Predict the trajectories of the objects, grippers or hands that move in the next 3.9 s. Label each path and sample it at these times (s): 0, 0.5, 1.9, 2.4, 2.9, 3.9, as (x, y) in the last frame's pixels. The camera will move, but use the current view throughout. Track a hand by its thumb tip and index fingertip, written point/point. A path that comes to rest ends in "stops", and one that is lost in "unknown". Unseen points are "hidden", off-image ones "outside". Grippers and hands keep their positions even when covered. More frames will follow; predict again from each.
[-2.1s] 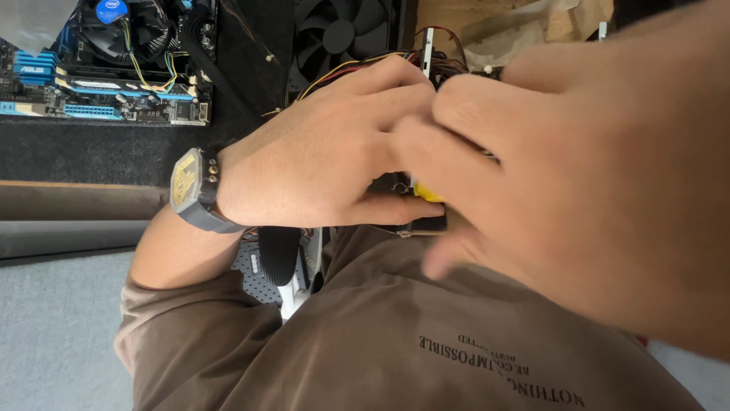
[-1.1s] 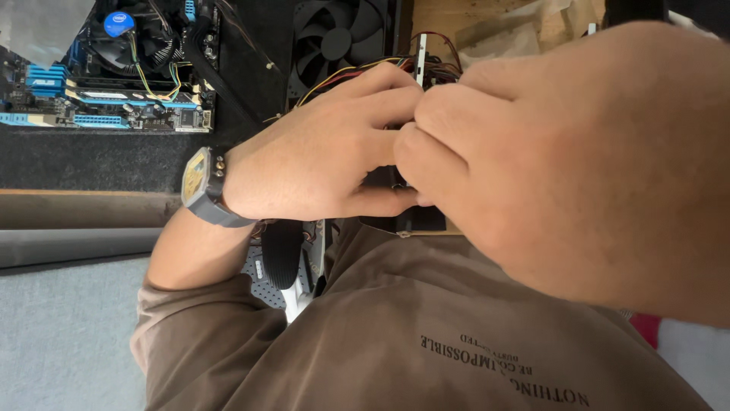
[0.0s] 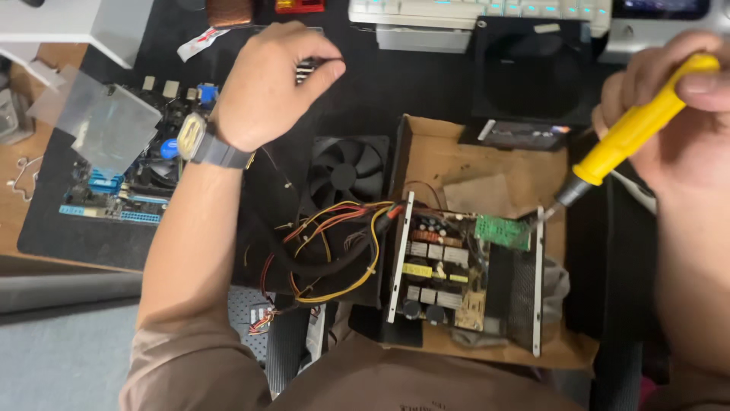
yellow-handled screwdriver: (610, 154) (632, 158) hidden hidden (656, 195) (647, 191)
small silver screw: hidden hidden (509, 117) (524, 145) (512, 176) (514, 173)
left hand: (340, 68)/(340, 67) (278, 74)/(273, 80) (503, 129)/(506, 122) (518, 156)/(522, 150) (506, 188)/(511, 181) (510, 182)/(510, 179)
right hand: (683, 91)/(661, 93) (688, 91)/(662, 113) unknown

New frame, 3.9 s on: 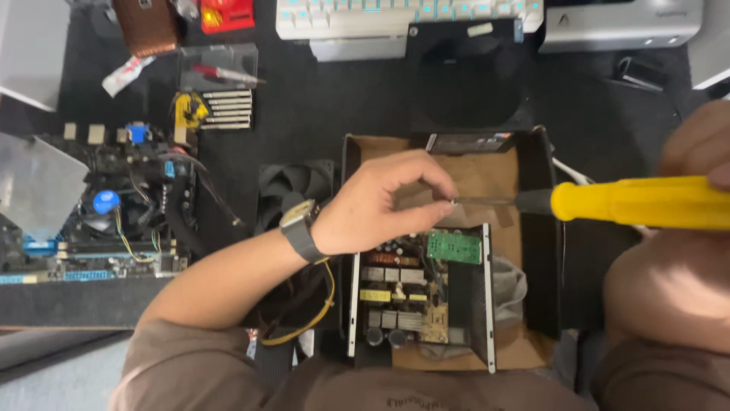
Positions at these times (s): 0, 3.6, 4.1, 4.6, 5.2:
yellow-handled screwdriver: (587, 202) hidden hidden (562, 137) (589, 148)
small silver screw: (454, 201) hidden hidden (450, 194) (483, 217)
left hand: (451, 211)/(452, 208) (456, 214)/(460, 184) (516, 373)/(399, 257) (538, 386)/(404, 294) (485, 328)/(398, 210)

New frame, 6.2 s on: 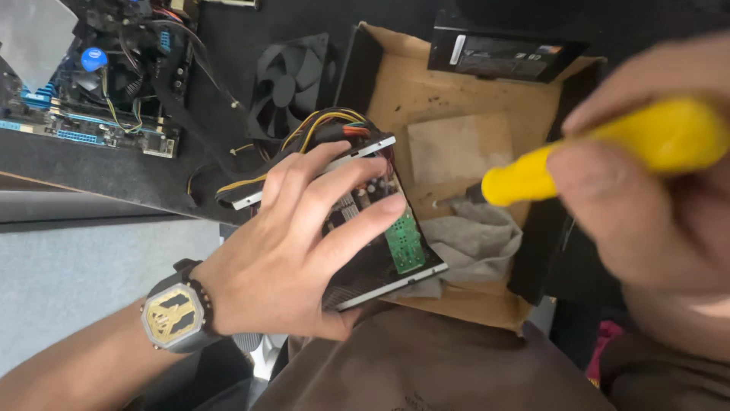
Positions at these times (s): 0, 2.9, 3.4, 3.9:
yellow-handled screwdriver: (530, 177) hidden (543, 192) (534, 173)
open power supply unit with cables: (354, 226) (444, 210) stops
left hand: (369, 313)/(395, 206) (455, 222)/(459, 182) stops

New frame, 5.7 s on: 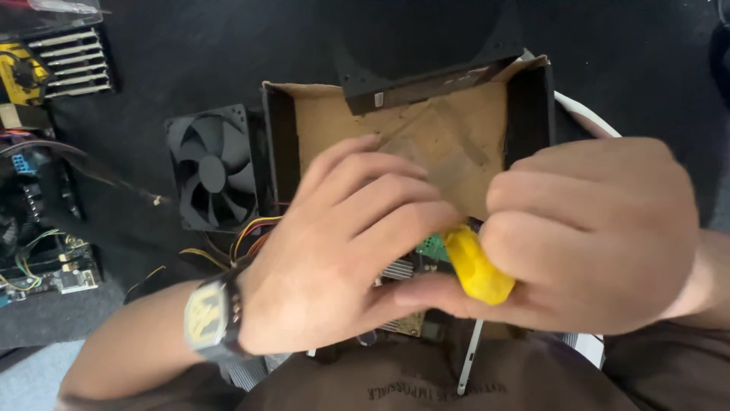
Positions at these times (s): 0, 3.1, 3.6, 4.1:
yellow-handled screwdriver: (468, 257) hidden hidden (495, 253)
open power supply unit with cables: (411, 280) (401, 294) stops
left hand: (463, 304)/(455, 221) (494, 296)/(502, 245) (491, 268)/(511, 231) (505, 297)/(529, 219)

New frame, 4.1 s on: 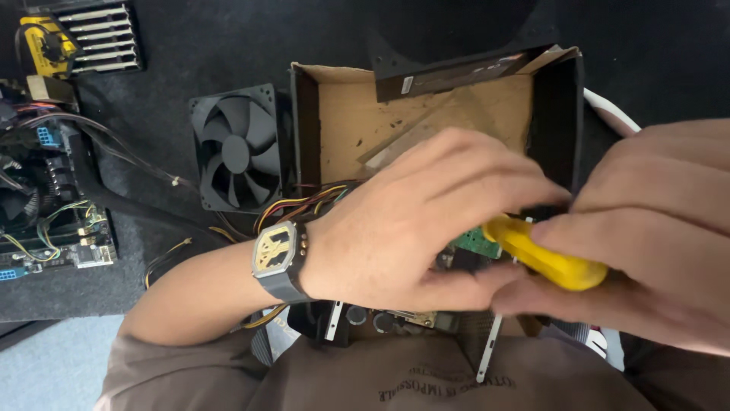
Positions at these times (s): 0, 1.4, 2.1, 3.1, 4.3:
yellow-handled screwdriver: (516, 240) (513, 243) (513, 248) (727, 125) outside
left hand: (528, 280)/(555, 203) (517, 265)/(522, 214) (519, 267)/(520, 220) outside/(320, 398) (233, 347)/(240, 338)
right hand: (506, 313)/(540, 235) (480, 347)/(520, 227) (493, 321)/(565, 242) (682, 201)/(684, 175) (590, 326)/(615, 294)

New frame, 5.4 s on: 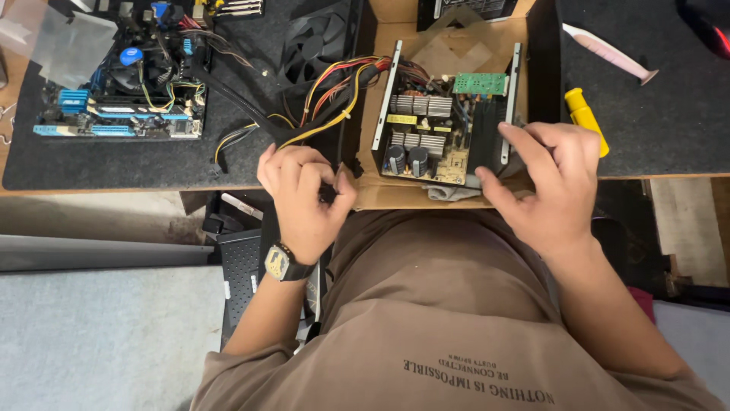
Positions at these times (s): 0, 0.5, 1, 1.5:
left hand: (342, 178)/(332, 190) (367, 207)/(352, 204) (267, 71)/(251, 21) (301, 101)/(308, 3)
right hand: (485, 168)/(506, 135) outside/(469, 387) (449, 150)/(439, 88) (507, 149)/(505, 131)

